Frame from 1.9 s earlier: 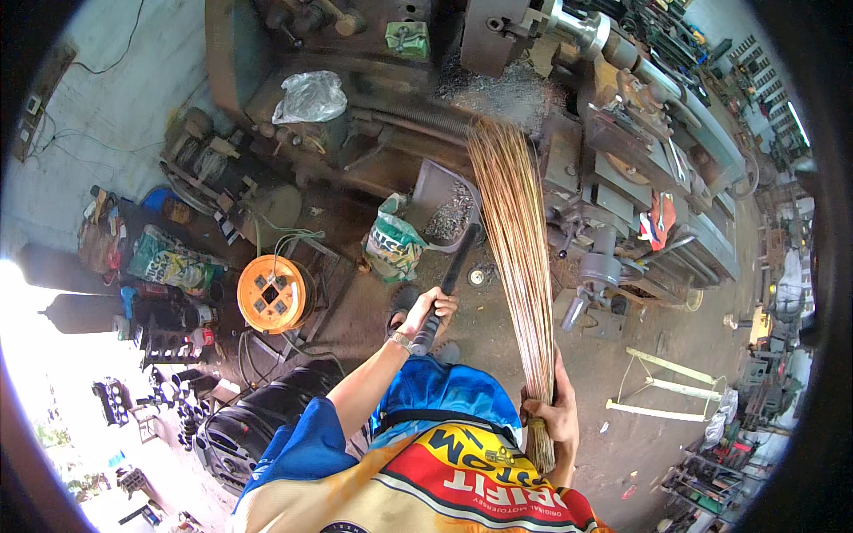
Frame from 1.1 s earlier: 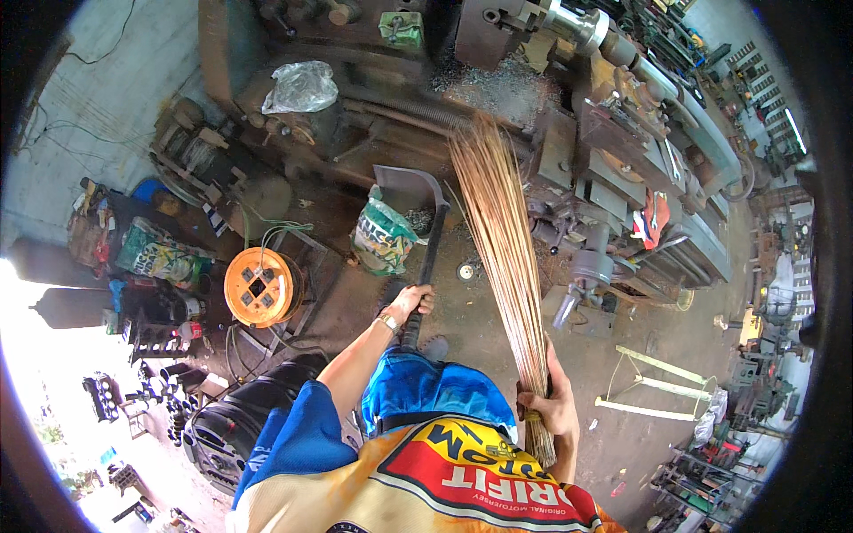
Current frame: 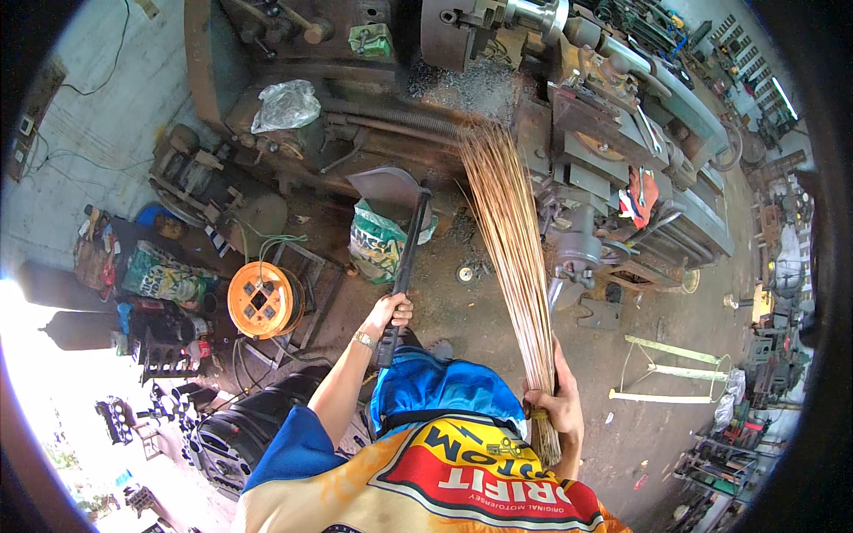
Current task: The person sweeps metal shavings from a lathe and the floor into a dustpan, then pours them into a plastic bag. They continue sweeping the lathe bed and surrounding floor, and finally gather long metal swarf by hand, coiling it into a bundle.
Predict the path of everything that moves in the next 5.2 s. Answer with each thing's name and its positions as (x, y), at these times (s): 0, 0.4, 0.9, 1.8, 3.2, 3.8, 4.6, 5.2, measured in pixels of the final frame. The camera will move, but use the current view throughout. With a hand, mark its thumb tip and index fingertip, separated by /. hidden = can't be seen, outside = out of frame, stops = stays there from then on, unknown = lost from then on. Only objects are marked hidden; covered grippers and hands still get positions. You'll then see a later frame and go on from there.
straw hand broom: (520, 273) (522, 278) (550, 260) (499, 128) (464, 134) (474, 145) (443, 154) (437, 157)
gray dustpan with black handle: (392, 193) (406, 184) (429, 216) (408, 147) (415, 145) (417, 141) (410, 139) (409, 139)
left hand: (410, 299)/(400, 307) (416, 309)/(419, 305) (388, 314)/(393, 295) (377, 234)/(373, 236) (382, 231)/(380, 234) (387, 230)/(386, 232) stops
right hand: (528, 398)/(550, 334) (527, 400)/(550, 337) (537, 390)/(565, 327) (484, 184)/(503, 163) (447, 159)/(475, 142) (446, 173)/(480, 168) (413, 191)/(452, 169) (399, 187)/(436, 180)

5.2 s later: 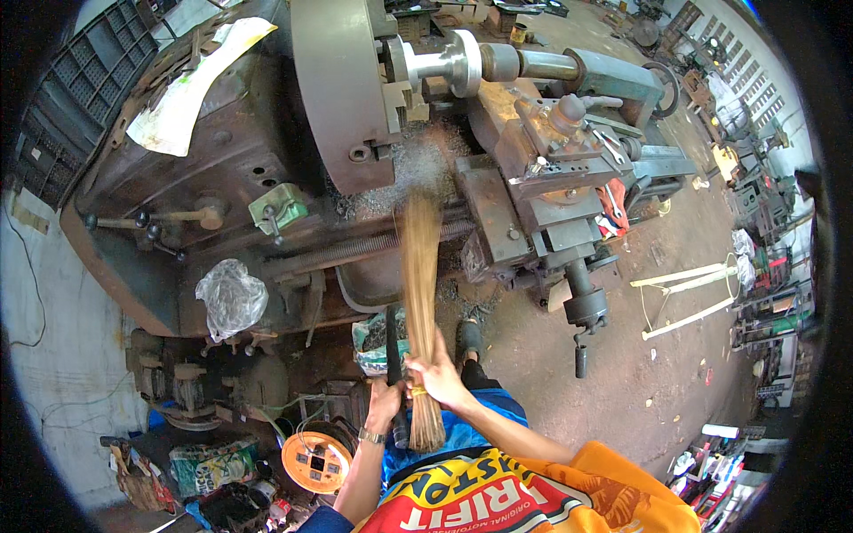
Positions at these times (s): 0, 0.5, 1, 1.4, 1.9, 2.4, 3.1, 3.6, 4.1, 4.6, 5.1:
straw hand broom: (421, 306) (418, 306) (458, 238) (459, 212) (437, 197) (438, 247) (456, 229) (452, 250) (451, 242) (447, 247) (458, 258)
right hand: (407, 364)/(431, 325) (416, 351)/(436, 308) (443, 282)/(478, 241) (444, 221)/(459, 205) (415, 224)/(435, 190) (431, 275)/(459, 227) (452, 253)/(475, 209) (453, 283)/(467, 240) (453, 272)/(464, 229) (452, 287)/(462, 245) (465, 293)/(468, 251)

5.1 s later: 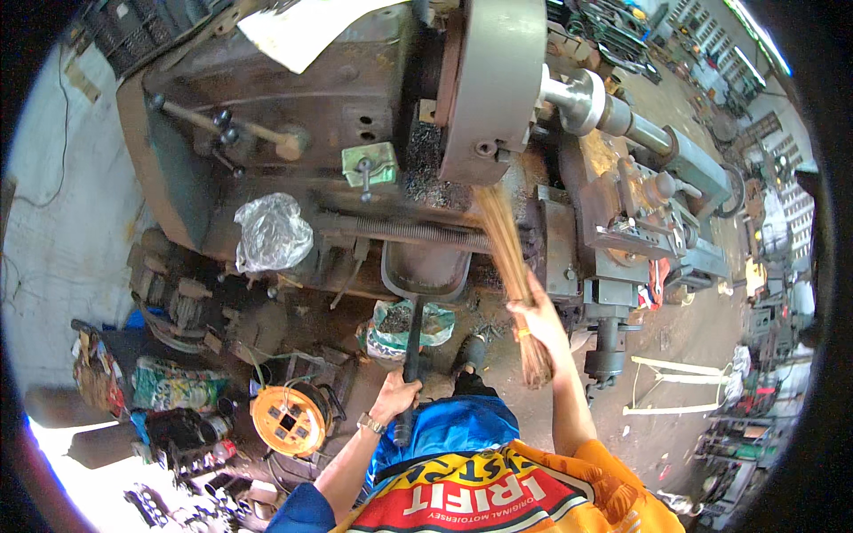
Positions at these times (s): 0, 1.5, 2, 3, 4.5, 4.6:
straw hand broom: (514, 277) (506, 302) (492, 322) (522, 273) (482, 253) (481, 255)
left hand: (421, 383)/(421, 372) (437, 372)/(424, 379) (437, 371)/(425, 379) (439, 372)/(431, 377) (436, 379)/(426, 377) (436, 380)/(426, 377)
right hand: (510, 312)/(524, 274) (495, 348)/(508, 320) (489, 357)/(504, 326) (524, 312)/(533, 280) (488, 279)/(492, 244) (490, 286)/(494, 248)

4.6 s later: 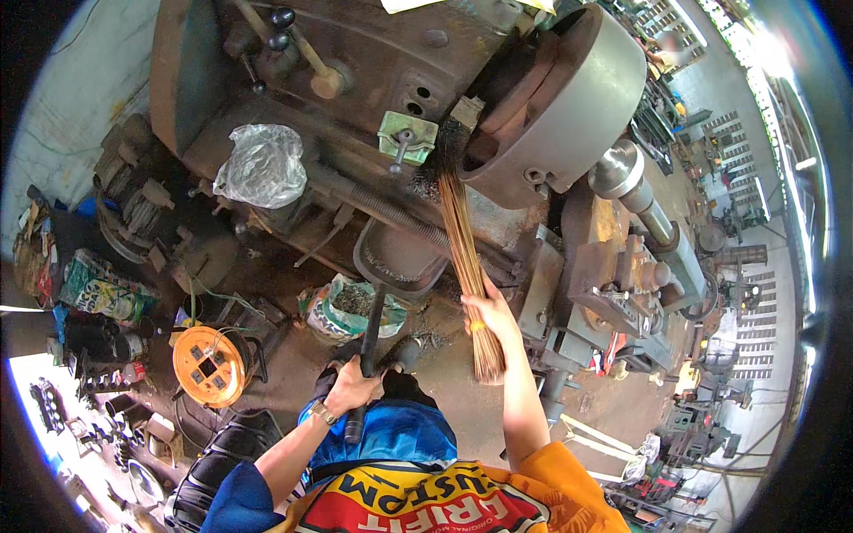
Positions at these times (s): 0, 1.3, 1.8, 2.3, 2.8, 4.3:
straw hand broom: (468, 269) (463, 263) (472, 284) (476, 293) (473, 289) (504, 312)
right hand: (467, 302)/(482, 267) (460, 290)/(471, 257) (472, 319)/(485, 284) (481, 330)/(486, 299) (480, 325)/(485, 293) (522, 372)/(531, 333)

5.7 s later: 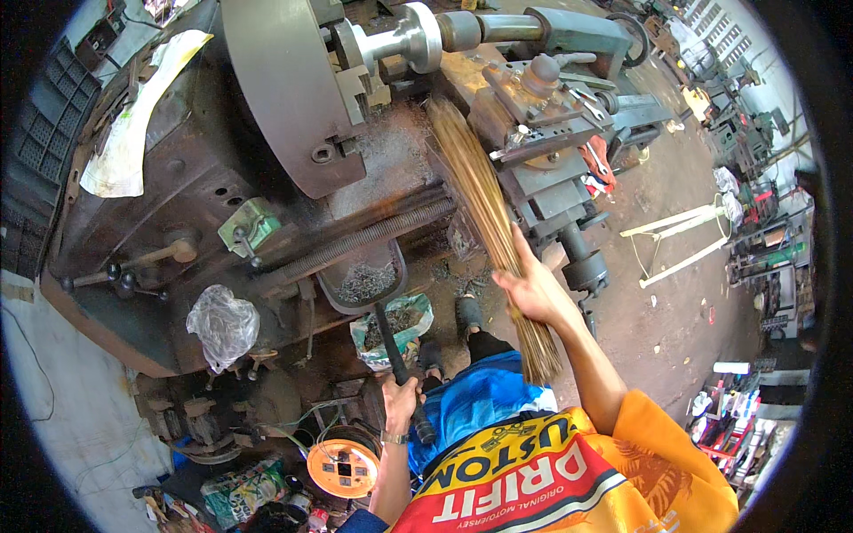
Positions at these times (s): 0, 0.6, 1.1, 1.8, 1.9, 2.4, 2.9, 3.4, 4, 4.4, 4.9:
straw hand broom: (494, 229) (405, 199) (408, 209) (437, 221) (420, 238) (463, 224) (411, 231) (404, 272) (426, 275) (434, 271) (462, 274)
gray dustpan with black handle: (363, 277) (362, 279) (363, 276) (347, 290) stops
left hand: (416, 378)/(413, 377) (408, 384)/(404, 383) (411, 384)/(406, 381) (429, 372)/(419, 374) stops
right hand: (487, 279)/(509, 229) (396, 221)/(419, 185) (412, 235)/(420, 196) (451, 258)/(449, 218) (431, 263)/(426, 225) (484, 263)/(481, 220) (429, 254)/(406, 214) (440, 304)/(417, 262) (466, 308)/(446, 258) (481, 301)/(465, 250) (514, 310)/(498, 258)

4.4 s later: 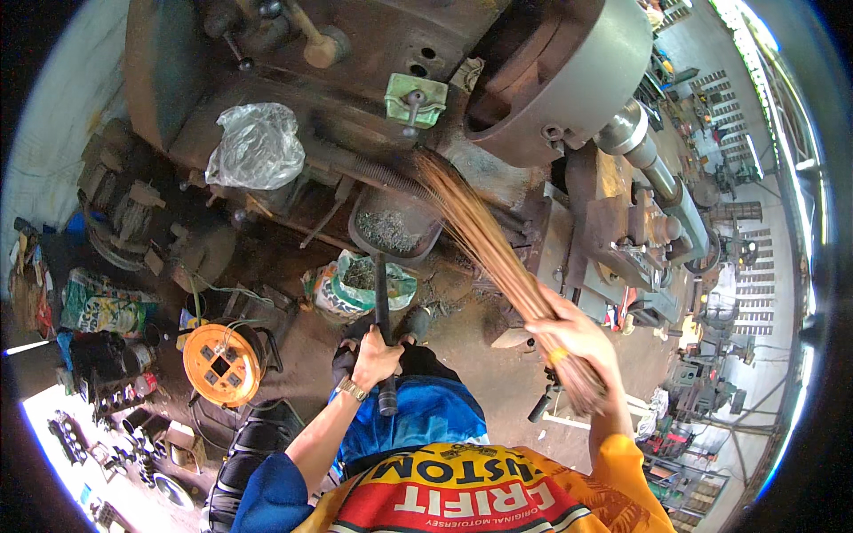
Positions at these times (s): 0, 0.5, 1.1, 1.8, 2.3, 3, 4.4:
straw hand broom: (509, 277) (526, 297) (549, 322) (543, 278) (580, 274) (549, 351) (512, 426)
gray dustpan with black handle: (395, 225) (394, 226) (404, 227) (443, 250) (438, 245) (442, 253) (452, 353)
left hand: (405, 345)/(390, 338) (398, 349)/(381, 339) (390, 351)/(382, 342) (420, 357)/(408, 354) (428, 341)/(428, 351) (428, 353)/(421, 359) (397, 448)/(394, 440)
right hand: (532, 328)/(537, 283) (550, 353)/(553, 308) (548, 383)/(570, 337) (524, 314)/(535, 300) (578, 297)/(584, 276) (536, 436)/(562, 389) (497, 512)/(513, 476)

